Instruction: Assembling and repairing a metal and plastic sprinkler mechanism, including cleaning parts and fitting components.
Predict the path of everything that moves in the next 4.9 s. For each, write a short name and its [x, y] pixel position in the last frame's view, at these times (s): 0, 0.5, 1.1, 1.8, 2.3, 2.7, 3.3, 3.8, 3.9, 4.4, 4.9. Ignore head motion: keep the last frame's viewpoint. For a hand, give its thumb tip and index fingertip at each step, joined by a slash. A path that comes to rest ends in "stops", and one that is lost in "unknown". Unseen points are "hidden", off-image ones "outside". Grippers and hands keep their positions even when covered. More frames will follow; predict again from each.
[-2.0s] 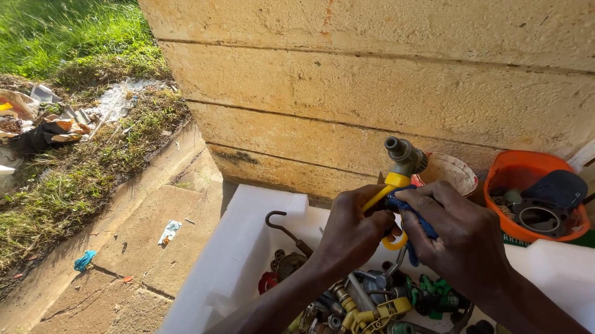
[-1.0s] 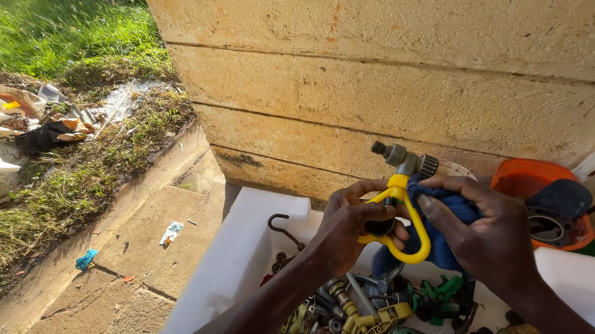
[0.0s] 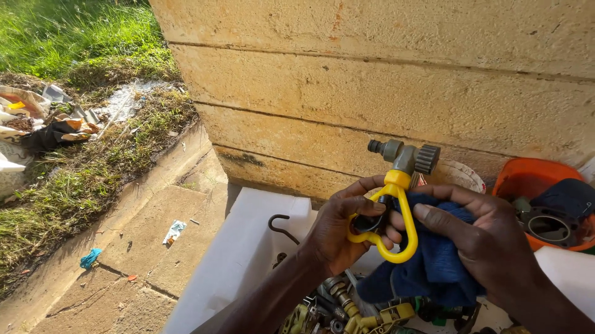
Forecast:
yellow heart-shaped sprinkler with grey fitting: [396, 187] [387, 175] [398, 183] [401, 190] [401, 195] [404, 198] [417, 232] [379, 198] [370, 202] [350, 221] [369, 242]
blue cleaning cloth: [430, 258] [442, 270] [444, 284] [442, 250] [453, 288] [462, 269] [484, 259] [440, 233] [425, 242] [404, 256] [404, 252]
left hand: [382, 213]/[398, 185] [368, 199]/[387, 174] [378, 207]/[398, 182] [384, 209]/[403, 182] [387, 214]/[398, 183] [390, 217]/[403, 186] [394, 240]/[418, 216] [354, 174]/[363, 182] [339, 166]/[357, 178] [331, 160]/[353, 171] [369, 174]/[395, 177]
right hand: [420, 210]/[411, 195] [421, 230]/[409, 214] [421, 252]/[408, 239] [420, 219]/[412, 201] [414, 255]/[400, 248] [432, 238]/[417, 226] [466, 216]/[446, 195] [413, 230]/[422, 193] [401, 242]/[410, 202] [365, 275]/[356, 245] [381, 251]/[383, 232]

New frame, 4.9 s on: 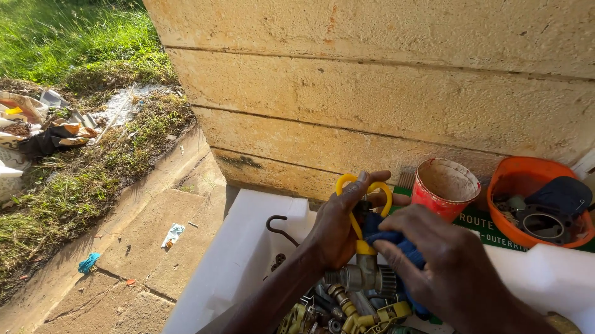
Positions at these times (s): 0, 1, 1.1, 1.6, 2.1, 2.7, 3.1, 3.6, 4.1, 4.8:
yellow heart-shaped sprinkler with grey fitting: [365, 241] [347, 224] [350, 225] [349, 226] [365, 249] [367, 256] [366, 256] [373, 236] [367, 243] [363, 250]
blue cleaning cloth: [400, 250] [389, 263] [377, 269] [393, 264] [390, 273] [390, 250] [390, 254] [396, 254] [388, 271] [401, 264]
left hand: [365, 174]/[390, 177] [337, 165]/[346, 159] [340, 167]/[350, 161] [341, 163]/[360, 158] [376, 181]/[408, 184] [342, 164]/[418, 193] [356, 172]/[417, 198] [378, 176]/[409, 188] [353, 164]/[406, 186] [354, 167]/[406, 182]
right hand: [377, 250]/[379, 231] [370, 265]/[362, 244] [368, 274]/[359, 254] [375, 259]/[366, 242] [373, 262]/[366, 244] [373, 262]/[361, 246] [371, 264]/[361, 252] [366, 269]/[355, 256] [375, 266]/[366, 249] [384, 253]/[377, 233]

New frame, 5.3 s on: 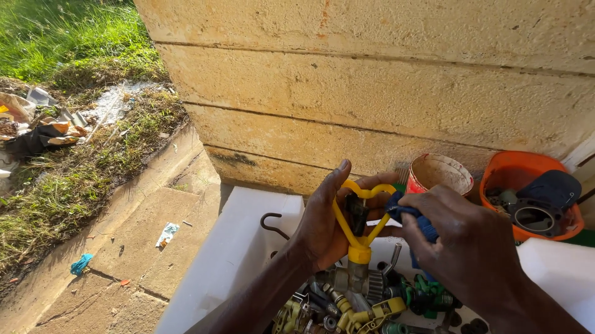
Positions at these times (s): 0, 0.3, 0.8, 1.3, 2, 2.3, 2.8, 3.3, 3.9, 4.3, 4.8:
yellow heart-shaped sprinkler with grey fitting: [359, 248] [364, 258] [364, 261] [369, 269] [355, 253] [364, 251] [380, 235] [397, 229] [387, 221] stops
blue cleaning cloth: [418, 227] [431, 224] [433, 234] [439, 248] [459, 261] [450, 267] [463, 262] [494, 256] outside outside outside
left hand: [349, 165]/[402, 177] [365, 172]/[411, 194] [379, 182]/[421, 205] [381, 185]/[425, 222] [357, 175]/[403, 181] [357, 173]/[396, 185] [400, 228]/[402, 222] [412, 252]/[396, 246] [406, 237]/[393, 234] [408, 241]/[396, 234] [407, 237]/[396, 229]
right hand: [408, 217]/[399, 199] [410, 207]/[407, 190] [410, 219]/[402, 204] [412, 220]/[404, 203] [410, 232]/[411, 199] [409, 224]/[411, 228] [424, 209]/[428, 224] [460, 199]/[455, 202] [556, 253]/[555, 264] unknown

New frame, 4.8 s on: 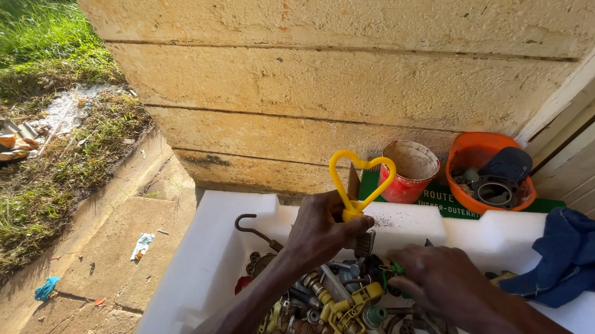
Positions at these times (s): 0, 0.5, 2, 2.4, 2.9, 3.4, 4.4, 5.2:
yellow heart-shaped sprinkler with grey fitting: [353, 210] [358, 206] [374, 212] [382, 209] [378, 211] [384, 224] [381, 218] [379, 219]
left hand: [374, 221]/[364, 214] [379, 220]/[370, 210] [399, 219]/[379, 215] [392, 214]/[388, 197] [377, 202]/[382, 207] [393, 218]/[398, 216] [376, 206]/[393, 217] [373, 199]/[392, 219]
right hand: [392, 281]/[387, 260] [392, 261]/[387, 253] [376, 186]/[376, 185] [380, 184]/[386, 179] [405, 165]/[414, 151] [385, 193]/[377, 169] [390, 188]/[385, 167] [388, 188]/[378, 164]

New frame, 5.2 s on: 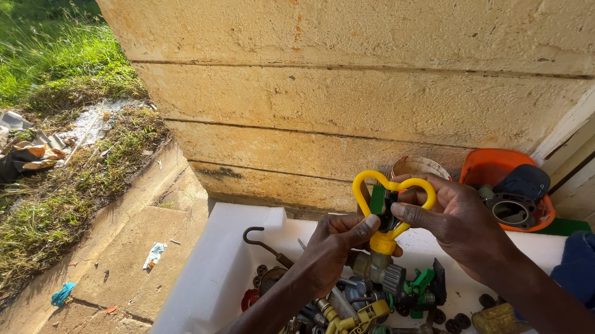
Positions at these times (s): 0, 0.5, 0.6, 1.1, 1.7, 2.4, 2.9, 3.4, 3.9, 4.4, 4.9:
yellow heart-shaped sprinkler with grey fitting: [384, 237] [384, 238] [384, 239] [383, 238] [375, 227] [350, 207] [348, 207] [347, 208] [356, 216] [369, 229] [369, 233]
three-armed metal sprinkler rotor: hidden hidden hidden hidden hidden [366, 282] [378, 284] [435, 241] [480, 198] [468, 214] [485, 222]
left hand: [378, 217]/[397, 238] [379, 218]/[399, 237] [380, 218]/[398, 238] [380, 220]/[395, 236] [368, 208]/[386, 222] [336, 191]/[356, 211] [334, 193]/[357, 206] [332, 193]/[355, 203] [352, 202]/[365, 219] [364, 214]/[378, 233] [366, 221]/[377, 232]
right hand: [393, 207]/[384, 183] [397, 208]/[387, 199] [397, 208]/[386, 199] [396, 209]/[381, 201] [394, 204]/[382, 191] [371, 257]/[375, 256] [391, 274]/[395, 280] [444, 198]/[461, 225] [495, 143]/[493, 167] [496, 156]/[484, 179] [491, 169]/[484, 198]

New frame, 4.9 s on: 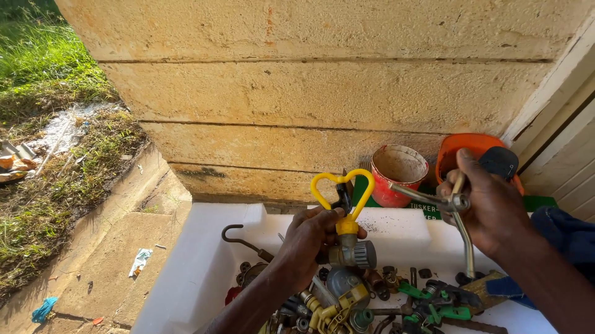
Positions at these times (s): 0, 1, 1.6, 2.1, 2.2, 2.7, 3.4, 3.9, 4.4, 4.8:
yellow heart-shaped sprinkler with grey fitting: [347, 221] [345, 218] [338, 222] [316, 203] [309, 200] [319, 204] [361, 229] [394, 187] [446, 161] [438, 131]
three-armed metal sprinkler rotor: [457, 202] [457, 290] [470, 279] [408, 288] [381, 298] [422, 261] [422, 268] [442, 231] [479, 204] [462, 154]
small brass fitting: [390, 276] [390, 276] [386, 264] [340, 272] [320, 281] [318, 296] [318, 296] [318, 296] [318, 296] hidden
left hand: [343, 209]/[355, 219] [345, 207]/[342, 189] [342, 210]/[348, 218] [319, 189]/[325, 196] [310, 185]/[317, 193] [320, 189]/[330, 198] [365, 225]/[365, 212] [354, 209]/[350, 203] [371, 261]/[351, 272] [354, 301]/[351, 300]
right hand: [460, 151]/[455, 180] [398, 270]/[403, 265] [402, 248]/[407, 257] [350, 255]/[354, 261] [331, 268]/[334, 278] [373, 208]/[375, 222] [366, 212]/[370, 224] [400, 176]/[412, 197] [454, 149]/[458, 161] [439, 125]/[443, 131]

